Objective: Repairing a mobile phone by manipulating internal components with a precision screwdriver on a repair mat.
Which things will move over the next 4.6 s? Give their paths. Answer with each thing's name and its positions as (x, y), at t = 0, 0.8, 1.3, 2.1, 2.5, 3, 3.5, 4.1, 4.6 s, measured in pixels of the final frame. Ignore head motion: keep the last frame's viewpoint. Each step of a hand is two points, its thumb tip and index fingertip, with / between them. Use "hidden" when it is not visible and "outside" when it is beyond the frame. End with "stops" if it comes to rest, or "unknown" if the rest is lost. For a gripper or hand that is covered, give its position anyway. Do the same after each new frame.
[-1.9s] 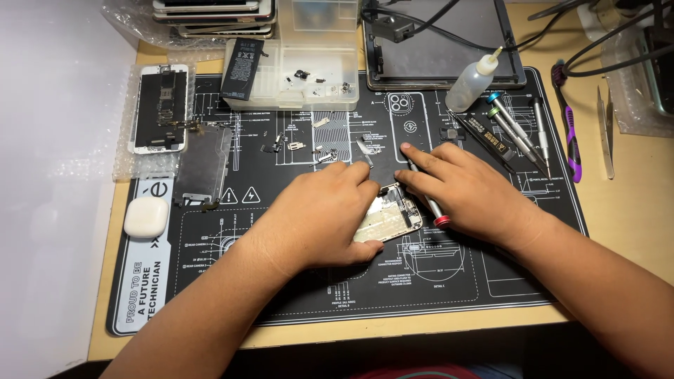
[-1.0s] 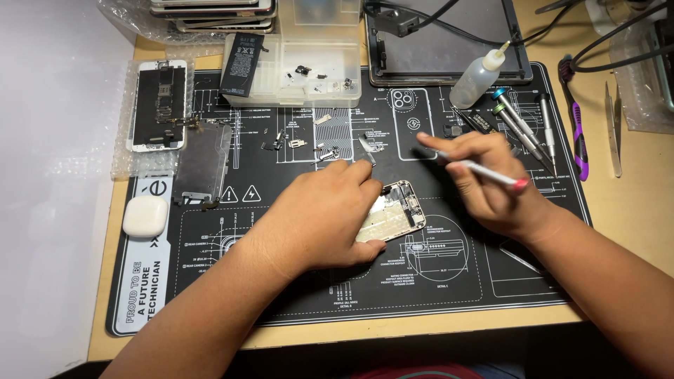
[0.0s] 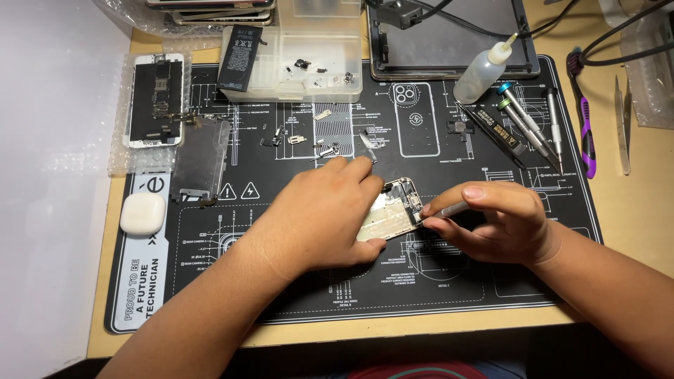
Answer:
red-capped precision screwdriver: (451, 210) (446, 218) (446, 225) (443, 219) (453, 210) (480, 138) (468, 156) (472, 160) (481, 157)
right hand: (431, 225)/(470, 195) (426, 233)/(468, 210) (429, 237)/(474, 224) (428, 242)/(463, 213) (449, 220)/(482, 197) (458, 145)/(465, 138) (439, 155)/(447, 154) (445, 157)/(432, 156) (452, 155)/(440, 153)

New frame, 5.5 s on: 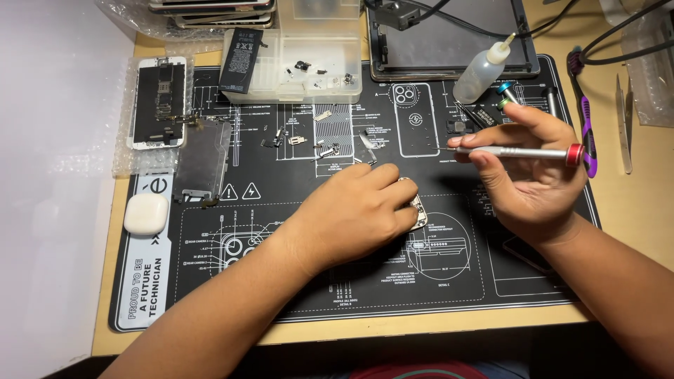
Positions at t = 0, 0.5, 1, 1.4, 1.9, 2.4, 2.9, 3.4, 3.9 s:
red-capped precision screwdriver: (516, 153) (510, 153) (509, 154) (515, 158) (460, 215) (465, 199) (435, 177) (429, 182) (428, 181)
small black phone component: hidden hidden hidden hidden hidden (417, 172) (408, 152) (407, 152) (403, 150)
left hand: (402, 210)/(393, 219) (407, 208)/(401, 217) (410, 204)/(404, 216) (413, 202)/(406, 212) (399, 186)/(403, 187) (401, 179)/(403, 172) (385, 166)/(385, 155) (386, 166)/(383, 154) (383, 169)/(381, 159)
right hand: (479, 154)/(510, 111) (472, 156)/(497, 114) (471, 157)/(492, 116) (484, 156)/(500, 121) (414, 213)/(419, 189) (431, 183)/(430, 169) (418, 161)/(427, 160) (416, 169)/(422, 163) (415, 173)/(416, 166)

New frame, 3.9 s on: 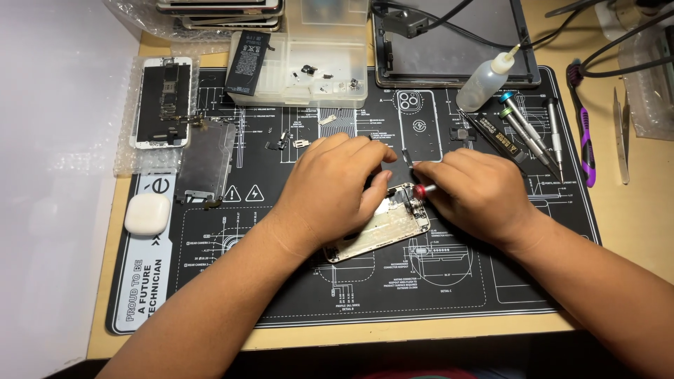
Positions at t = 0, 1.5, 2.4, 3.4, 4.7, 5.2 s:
red-capped precision screwdriver: (432, 187) (460, 184) (534, 149) (459, 212) (435, 170) (429, 174)
tiny thin metal bracket: hidden hidden hidden (428, 184) (425, 154) (424, 154)
left hand: (388, 174)/(386, 164) (408, 221)/(409, 205) (414, 201)/(402, 207) (423, 191)/(428, 191) (403, 180)/(408, 163) (401, 182)/(407, 162)
right hand: (419, 179)/(420, 172) (439, 202)/(483, 160) (499, 151)/(590, 122) (435, 206)/(429, 187) (435, 166)/(435, 157) (442, 162)/(438, 158)

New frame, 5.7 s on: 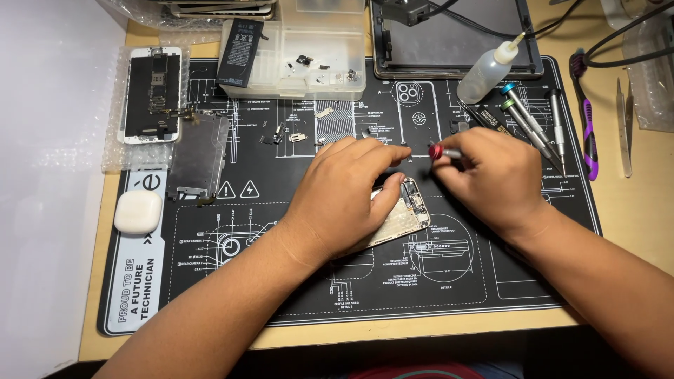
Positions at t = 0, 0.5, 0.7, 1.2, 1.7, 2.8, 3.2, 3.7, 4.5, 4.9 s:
red-capped precision screwdriver: (452, 154) (474, 163) (470, 156) (456, 150) (442, 161) (445, 169) (495, 145) (514, 168) (458, 195) (456, 196)
left hand: (399, 177)/(406, 156) (396, 179)/(406, 153) (396, 178)/(406, 154) (395, 178)/(405, 153) (396, 178)/(403, 153) (394, 177)/(402, 151) (394, 190)/(401, 163) (398, 247)/(401, 184) (394, 241)/(398, 176) (394, 241)/(397, 177)
right hand: (440, 154)/(444, 149) (457, 149)/(461, 145) (449, 148)/(452, 144) (445, 145)/(439, 142) (442, 160)/(432, 148) (440, 157)/(432, 145) (494, 143)/(478, 136) (492, 180)/(511, 137) (450, 204)/(489, 179) (447, 207)/(485, 180)

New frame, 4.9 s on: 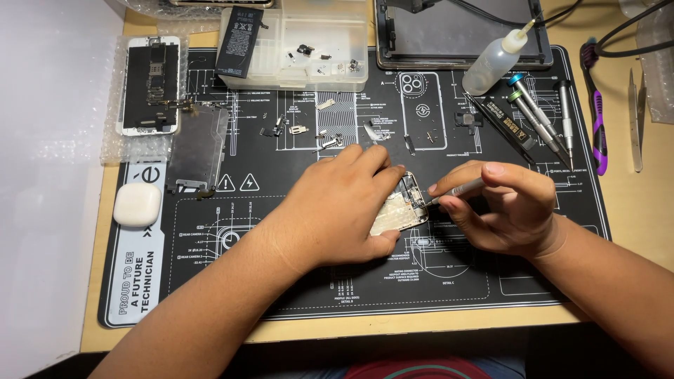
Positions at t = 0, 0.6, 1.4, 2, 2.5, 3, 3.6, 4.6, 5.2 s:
red-capped precision screwdriver: (459, 191) (458, 194) (451, 202) (451, 203) (455, 195) (483, 177) (513, 114) (483, 145) (502, 133)
left hand: (396, 236)/(400, 170) (395, 236)/(400, 171) (394, 235)/(398, 170) (395, 237)/(399, 168) (394, 237)/(400, 168) (394, 237)/(399, 168) (402, 235)/(410, 201) stops
right hand: (450, 201)/(490, 174) (446, 206)/(488, 180) (433, 214)/(478, 199) (447, 212)/(479, 202) (442, 207)/(481, 183) (470, 192)/(526, 160) (488, 119)/(506, 106) (460, 147)/(459, 143) (474, 139)/(464, 139)

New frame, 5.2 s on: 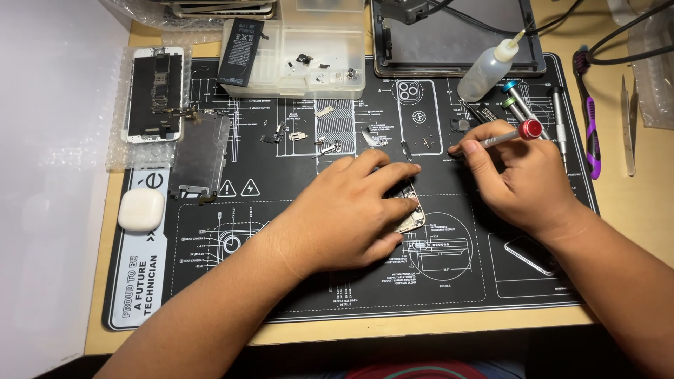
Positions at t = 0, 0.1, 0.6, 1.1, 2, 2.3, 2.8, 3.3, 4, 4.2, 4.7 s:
red-capped precision screwdriver: (497, 139) (504, 139) (479, 184) (472, 187) (520, 160) (530, 153) (534, 150) (548, 159) (489, 223) (485, 231) (466, 223)
left hand: (400, 235)/(407, 207) (400, 237)/(406, 206) (399, 237)/(401, 207) (400, 237)/(400, 207) (412, 201)/(411, 209) (411, 197)/(404, 213) (415, 200)/(406, 215) (415, 209)/(409, 192) (419, 188)/(418, 191) (423, 194)/(419, 195) (424, 190)/(418, 183)
right hand: (470, 145)/(460, 145) (474, 142)/(468, 144) (448, 195)/(436, 202) (443, 198)/(433, 204) (478, 165)/(464, 164) (490, 155)/(474, 154) (491, 150)/(478, 149) (510, 153)/(483, 156) (443, 196)/(439, 175) (443, 199)/(430, 183) (433, 194)/(436, 182)

